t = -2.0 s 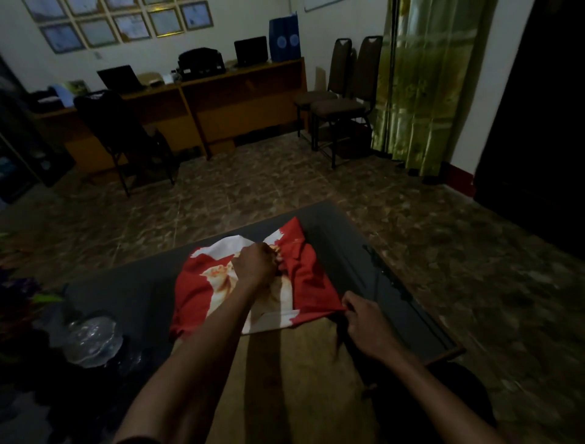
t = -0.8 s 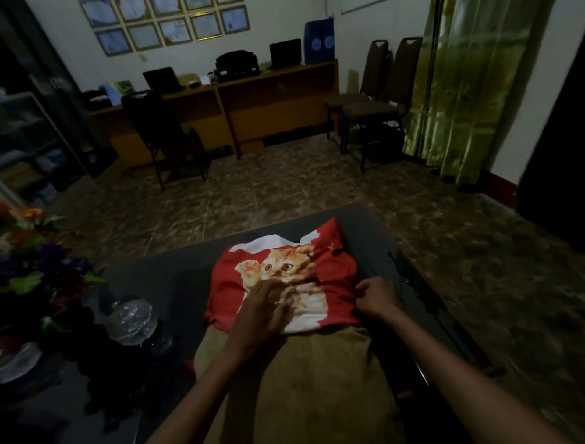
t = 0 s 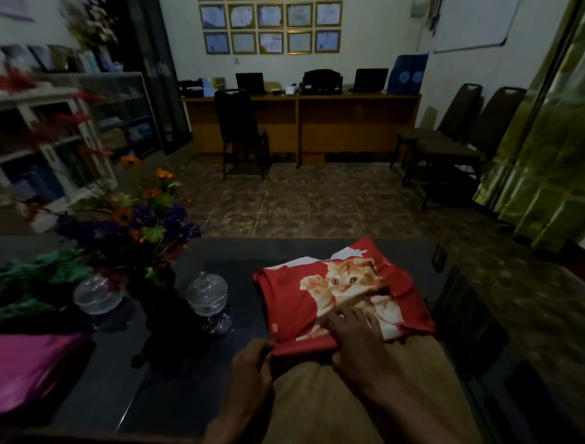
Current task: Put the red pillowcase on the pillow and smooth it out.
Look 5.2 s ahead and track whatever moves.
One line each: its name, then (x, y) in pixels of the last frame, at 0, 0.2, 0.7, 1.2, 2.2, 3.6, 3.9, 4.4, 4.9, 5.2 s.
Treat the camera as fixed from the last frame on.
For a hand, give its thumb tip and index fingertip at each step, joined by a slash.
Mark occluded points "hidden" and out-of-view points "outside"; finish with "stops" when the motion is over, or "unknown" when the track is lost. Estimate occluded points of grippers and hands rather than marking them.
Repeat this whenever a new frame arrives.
olive-tan pillow: (366, 389) (359, 395) (370, 408) (355, 392) (368, 397) (355, 395) (360, 400) (349, 395) (350, 382) (357, 396)
left hand: (270, 360)/(279, 355) (280, 347)/(280, 335) (275, 368)/(285, 359) (255, 386)/(253, 404) (276, 337)/(275, 325) (272, 357)/(268, 358) (279, 374)/(266, 383) (291, 303)/(277, 299) (309, 306)/(293, 284) (323, 306)/(283, 290)
right hand: (341, 357)/(320, 326) (347, 350)/(332, 334) (291, 371)/(300, 330) (341, 325)/(327, 308) (289, 351)/(305, 313) (296, 305)/(300, 304) (286, 333)/(297, 307) (337, 307)/(332, 297) (402, 312)/(403, 302) (408, 337)/(412, 323)

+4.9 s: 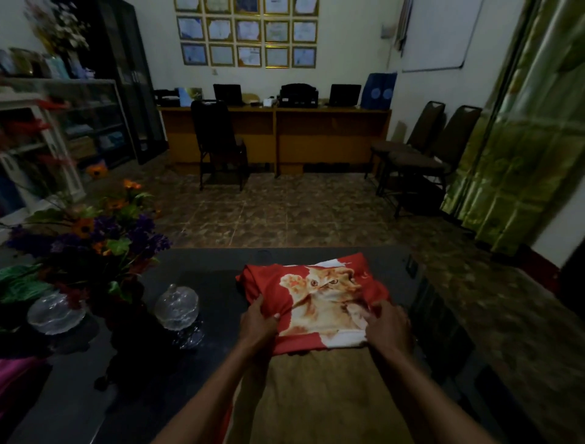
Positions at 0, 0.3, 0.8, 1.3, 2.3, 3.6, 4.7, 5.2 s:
red cat-print pillowcase: (315, 302) (319, 308) (322, 309) (325, 317) (372, 259) (380, 313) (385, 320) (374, 324)
olive-tan pillow: (320, 389) (327, 403) (345, 409) (337, 439) (392, 364) (397, 443) outside outside
left hand: (280, 315)/(265, 294) (293, 314)/(254, 301) (370, 346)/(369, 335) (370, 383)/(378, 379) (386, 269)/(374, 238) (417, 353)/(412, 330) (412, 365)/(417, 356) (353, 334)/(355, 322)
right hand: (369, 317)/(370, 308) (375, 341)/(378, 327) (386, 338)/(386, 333) (384, 329)/(390, 346) (397, 254)/(398, 253) (456, 365)/(484, 394) (464, 366)/(455, 354) (419, 335)/(423, 336)

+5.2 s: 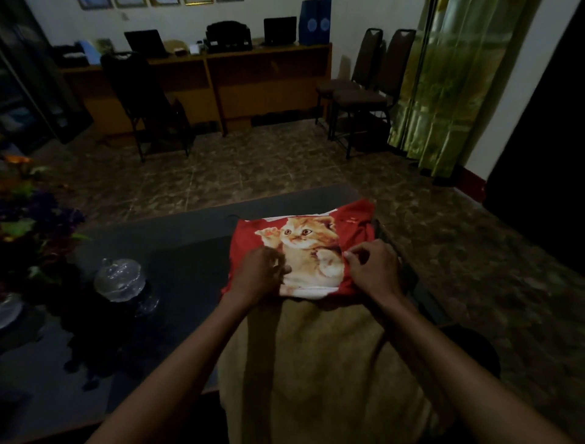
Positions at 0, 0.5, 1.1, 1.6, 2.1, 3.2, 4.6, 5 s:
red cat-print pillowcase: (303, 255) (292, 257) (285, 258) (278, 269) (274, 266) (203, 198) (292, 207) (332, 235)
olive-tan pillow: (320, 357) (313, 354) (315, 355) (300, 366) (298, 354) (252, 293) (337, 282) (412, 286)
left hand: (285, 267)/(287, 256) (287, 289)/(283, 296) (258, 287)/(252, 297) (221, 303)/(222, 303) (219, 327)/(220, 327) (223, 203)/(220, 205) (332, 233)/(310, 203) (330, 241)/(307, 231)
right hand: (343, 255)/(347, 255) (325, 265)/(327, 268) (285, 262)/(289, 254) (253, 276)/(261, 267) (252, 283)/(251, 272) (208, 187)/(231, 179) (322, 176)/(329, 175) (344, 215)/(361, 204)

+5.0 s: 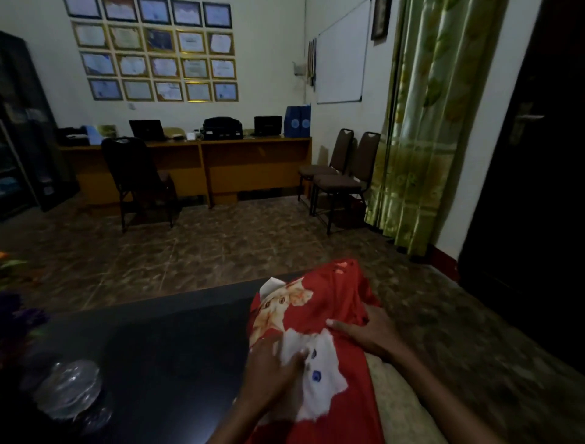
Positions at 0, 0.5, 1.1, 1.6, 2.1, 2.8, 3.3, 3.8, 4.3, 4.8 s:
red cat-print pillowcase: (313, 339) (278, 331) (236, 375) (230, 382) (238, 392) (244, 405) (237, 410) (242, 414) (247, 411) (250, 398)
olive-tan pillow: (398, 403) (356, 399) outside outside outside outside outside outside outside outside
left hand: (311, 349)/(288, 333) (267, 355)/(258, 354) (228, 379)/(221, 375) (210, 371)/(214, 374) (192, 412)/(188, 417) (193, 380)/(204, 373) (214, 412)/(215, 400) (211, 417)/(205, 417) (249, 369)/(236, 338) (265, 375)/(240, 332)
right hand: (325, 319)/(342, 302) (299, 300)/(305, 258) (275, 352)/(287, 331) (249, 367)/(248, 376) (236, 344)/(238, 353) (246, 377)/(253, 379) (249, 370)/(249, 376) (257, 356)/(259, 353) (292, 375)/(292, 382) (317, 362)/(318, 359)

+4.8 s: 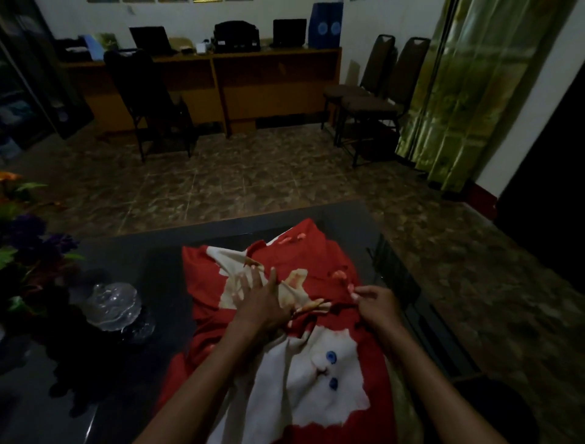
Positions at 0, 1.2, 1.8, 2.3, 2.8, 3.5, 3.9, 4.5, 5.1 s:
red cat-print pillowcase: (283, 325) (285, 329) (290, 339) (289, 336) (282, 336) (283, 328) (288, 326) (280, 338) (284, 344)
olive-tan pillow: (402, 403) (400, 412) (399, 426) (400, 429) (400, 417) (392, 396) (388, 411) stops
left hand: (298, 306)/(271, 264) (309, 317)/(290, 310) (316, 320)/(316, 284) (322, 321)/(318, 301) (315, 311)/(305, 311) (303, 284)/(301, 278) (328, 271)/(308, 248) (327, 272)/(306, 250) (338, 299)/(318, 264)
right hand: (352, 296)/(351, 293) (348, 307)/(342, 303) (353, 312)/(356, 297) (336, 328)/(334, 324) (330, 310)/(326, 310) (359, 298)/(356, 287) (365, 314)/(360, 308) (359, 337)/(363, 333) (364, 364)/(361, 361)

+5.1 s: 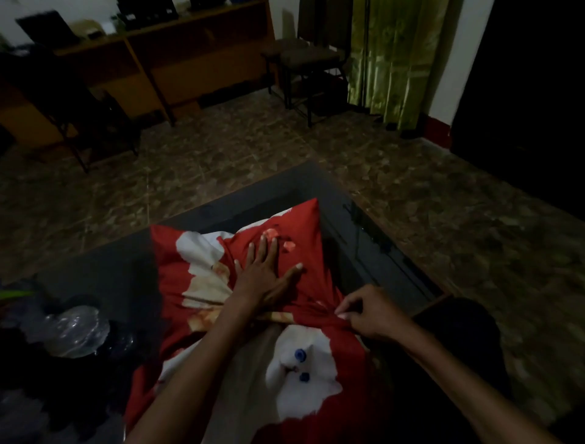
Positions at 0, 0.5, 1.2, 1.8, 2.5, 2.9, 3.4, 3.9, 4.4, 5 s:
red cat-print pillowcase: (256, 320) (258, 325) (261, 331) (255, 331) (256, 333) (257, 335) (266, 346) (264, 349) (256, 359) (265, 358)
left hand: (300, 263)/(275, 234) (303, 266)/(280, 234) (305, 278)/(272, 248) (202, 342)/(187, 351) (179, 361)/(180, 364) (170, 346)/(170, 339) (174, 389)/(171, 384) (180, 415)/(181, 418) (160, 344)/(149, 326) (201, 306)/(157, 293)
right hand: (337, 318)/(332, 316) (345, 331)/(342, 331) (356, 333)/(361, 332) (241, 300)/(250, 264) (242, 282)/(252, 254) (225, 291)/(246, 255) (222, 296)/(245, 257) (177, 338)/(187, 285) (192, 380)/(194, 359) (214, 404)/(211, 392)

